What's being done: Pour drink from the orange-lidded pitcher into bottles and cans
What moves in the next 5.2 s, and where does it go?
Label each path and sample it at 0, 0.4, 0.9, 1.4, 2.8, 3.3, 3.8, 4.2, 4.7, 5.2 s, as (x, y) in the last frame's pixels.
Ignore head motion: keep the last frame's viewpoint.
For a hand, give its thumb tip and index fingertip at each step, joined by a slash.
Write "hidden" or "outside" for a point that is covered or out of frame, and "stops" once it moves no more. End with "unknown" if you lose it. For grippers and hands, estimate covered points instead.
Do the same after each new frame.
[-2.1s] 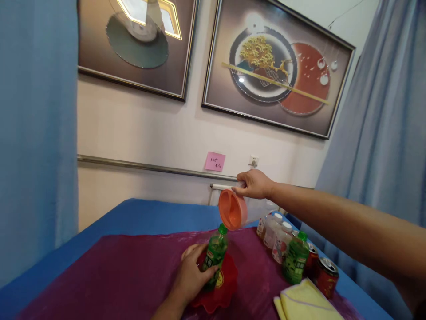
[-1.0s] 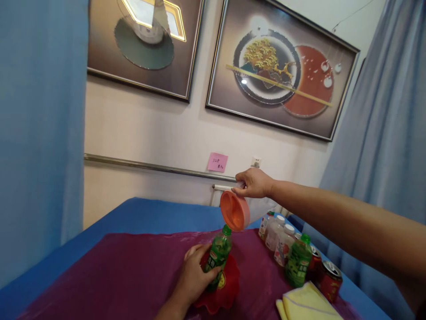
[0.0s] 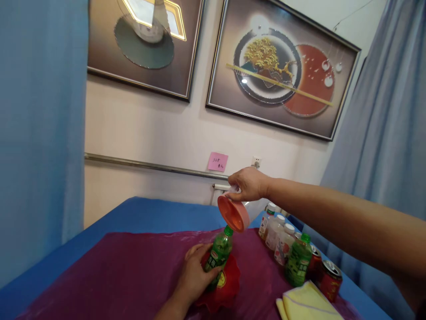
clear pitcher with orange lid: (246, 205) (246, 206) (246, 207) (245, 207) (255, 228) stops
green plastic tea bottle: (220, 256) (220, 257) (220, 256) (220, 257) (219, 247) (221, 250) (223, 253) (225, 256) (228, 257) (328, 262)
yellow cloth: (308, 304) (308, 304) (308, 304) (308, 304) (318, 312) (326, 298) outside outside stops
left hand: (216, 268)/(213, 246) (216, 269)/(213, 246) (217, 269)/(214, 246) (217, 269)/(214, 247) (220, 255)/(212, 238) unknown
right hand: (227, 195)/(236, 191) (228, 198)/(237, 193) (227, 200)/(235, 195) (227, 199)/(235, 195) outside/(308, 314) outside/(332, 318) outside (259, 293)/(256, 263) (227, 263)/(232, 240) (319, 254)/(333, 253)

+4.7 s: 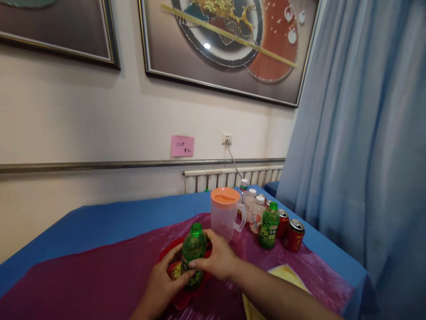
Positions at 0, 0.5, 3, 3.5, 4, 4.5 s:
green plastic tea bottle: (194, 256) (291, 230) (284, 242) stops
left hand: (192, 269)/(187, 244) (179, 252)/(175, 239) (105, 261)/(97, 253) unknown
right hand: (188, 267)/(196, 237) (284, 226)/(295, 220) unknown

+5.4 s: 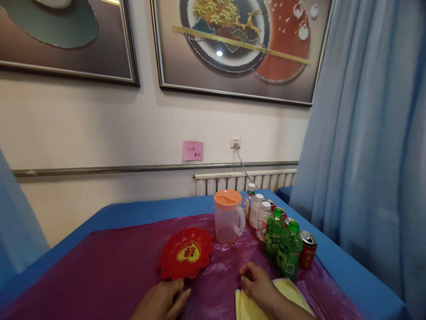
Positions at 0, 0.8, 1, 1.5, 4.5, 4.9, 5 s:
clear pitcher with orange lid: (228, 217) (228, 217) (228, 217) (228, 217) (232, 236) stops
left hand: (186, 291)/(182, 307) (151, 224)/(102, 207) (161, 222)/(139, 199) (163, 221)/(140, 199) unknown
right hand: (238, 279)/(239, 277) (207, 228)/(226, 202) (215, 218)/(223, 190) (209, 223)/(215, 194) (253, 213)/(252, 227) (250, 214)/(250, 228) (250, 216)/(251, 229)

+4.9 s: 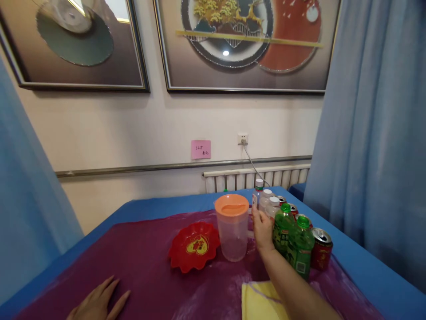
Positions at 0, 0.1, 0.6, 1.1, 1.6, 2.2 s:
left hand: (124, 295)/(118, 281) (122, 297)/(114, 283) (203, 217)/(204, 211) (235, 203)/(231, 206) (234, 202)/(233, 204) (236, 203)/(235, 204)

